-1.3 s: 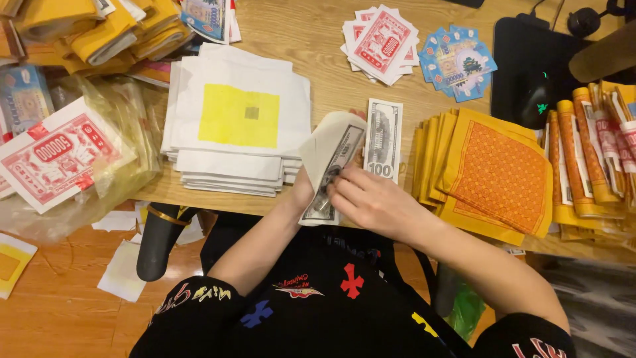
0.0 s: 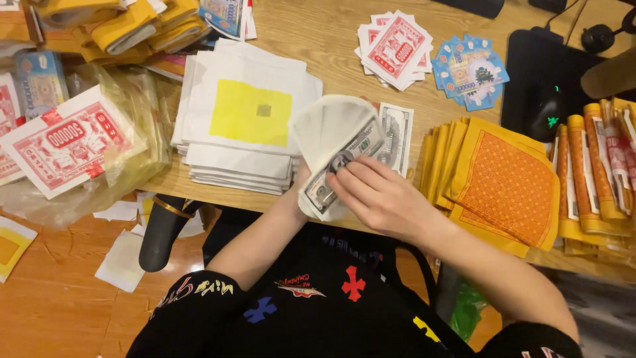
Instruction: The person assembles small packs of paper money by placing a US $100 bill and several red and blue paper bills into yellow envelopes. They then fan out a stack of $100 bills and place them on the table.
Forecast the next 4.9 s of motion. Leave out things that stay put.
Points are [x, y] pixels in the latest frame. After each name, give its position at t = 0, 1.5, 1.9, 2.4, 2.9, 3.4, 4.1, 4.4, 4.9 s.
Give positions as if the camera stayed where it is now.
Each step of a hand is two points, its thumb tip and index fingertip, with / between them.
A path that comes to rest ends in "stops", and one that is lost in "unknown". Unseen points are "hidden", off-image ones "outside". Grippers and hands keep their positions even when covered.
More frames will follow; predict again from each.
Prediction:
large stack of $100 bills: [336, 157] [333, 174] [338, 165] [344, 159] [339, 156] [319, 138] [317, 139] [332, 137] [343, 133]
small red lighter: hidden hidden [340, 182] [340, 164] [336, 164] [332, 164] [334, 174] [335, 177] [336, 165]
right hand: [342, 185]/[332, 175] [344, 198]/[340, 192] [338, 196]/[346, 178] [341, 174]/[347, 160] [340, 173]/[335, 165] [334, 171]/[335, 155] [333, 182]/[332, 177] [332, 181]/[341, 166] [338, 170]/[345, 156]

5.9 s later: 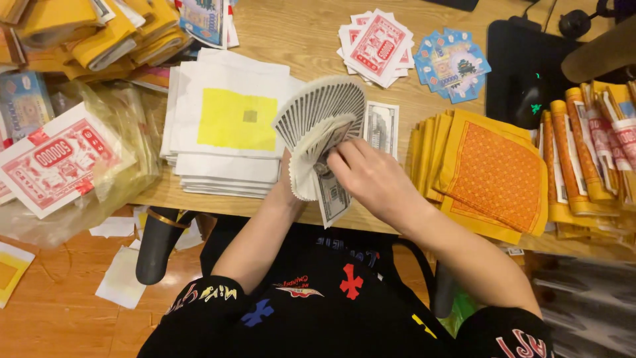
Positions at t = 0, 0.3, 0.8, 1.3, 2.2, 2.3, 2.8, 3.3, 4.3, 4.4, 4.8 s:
large stack of $100 bills: [321, 141] [320, 139] [332, 143] [333, 136] [331, 126] [346, 120] [352, 103] [316, 92] [308, 86] [314, 86] [329, 93]
small red lighter: [319, 169] [320, 169] [340, 172] [334, 157] [335, 155] [338, 146] [352, 130] [366, 139] [356, 189] stops
left hand: [275, 159]/[292, 156] [278, 150]/[295, 146] [299, 148]/[316, 144] [308, 138]/[325, 132] [340, 111]/[363, 95] [335, 115]/[359, 98] [289, 115]/[332, 98] [313, 109]/[300, 107] [307, 111]/[302, 100] [312, 110]/[310, 102] [337, 122]/[341, 110]
right hand: [339, 163]/[339, 161] [325, 175]/[327, 167] [331, 182]/[338, 166] [334, 162]/[333, 153] [326, 154]/[336, 135] [327, 152]/[338, 130] [338, 133]/[353, 117] [361, 140]/[364, 121] [353, 158]/[386, 114] [339, 153]/[364, 111] [359, 115]/[380, 94]

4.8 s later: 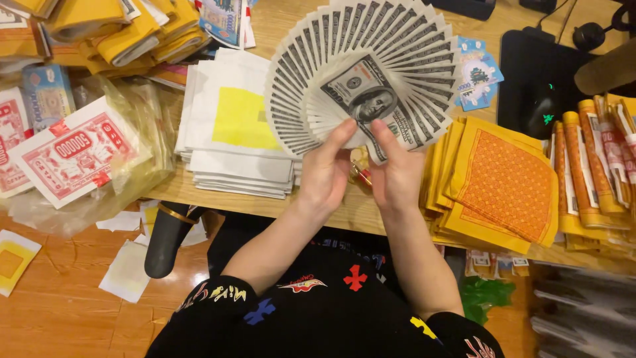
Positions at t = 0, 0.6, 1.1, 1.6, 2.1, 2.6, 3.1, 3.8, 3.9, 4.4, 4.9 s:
large stack of $100 bills: [362, 84] [381, 112] [375, 116] [374, 116] [377, 118] [388, 131] [395, 163] stops
small bunch of $100 bills: hidden hidden hidden hidden hidden hidden [442, 147] [447, 158] [445, 155] [411, 127] [367, 67]
left hand: [355, 118]/[359, 106] [355, 145]/[344, 133] [344, 140]/[328, 125] [344, 140]/[324, 122] [340, 146]/[329, 122] [357, 153]/[347, 136] [382, 179]/[345, 126] [432, 158]/[444, 131] [428, 176]/[439, 162] [409, 142]/[431, 141] [365, 60]/[370, 61]
right hand: [377, 112]/[399, 92] [397, 135]/[421, 106] [430, 142]/[482, 86] [427, 141]/[466, 94] [434, 118]/[453, 85] [437, 148]/[467, 113] [470, 158]/[497, 127] [459, 166]/[480, 107] [456, 154]/[478, 98] [453, 121]/[439, 87] [467, 104]/[483, 57]

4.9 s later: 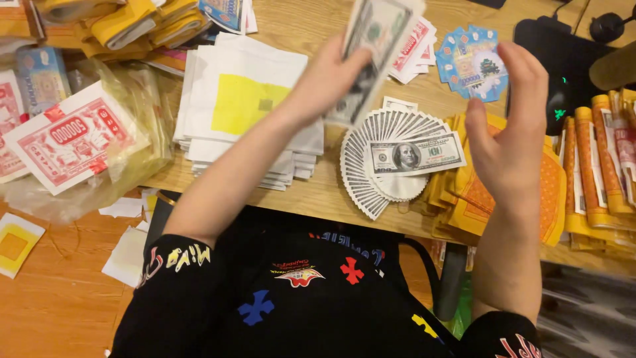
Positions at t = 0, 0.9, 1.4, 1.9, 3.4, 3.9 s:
small bunch of $100 bills: [373, 58] [321, 23] stops
small bunch of $100 bills: hidden hidden hidden hidden [424, 103] [407, 108]
left hand: [371, 50]/[377, 51] [383, 176]/[388, 176] [386, 173]/[385, 179] [386, 173]/[386, 179] [418, 129]/[433, 130] [405, 125]/[416, 130]
right hand: [477, 99]/[497, 49] [470, 116]/[449, 112] [454, 128]/[436, 115] [437, 130]/[431, 120] [466, 97]/[483, 53] [441, 84]/[442, 50]

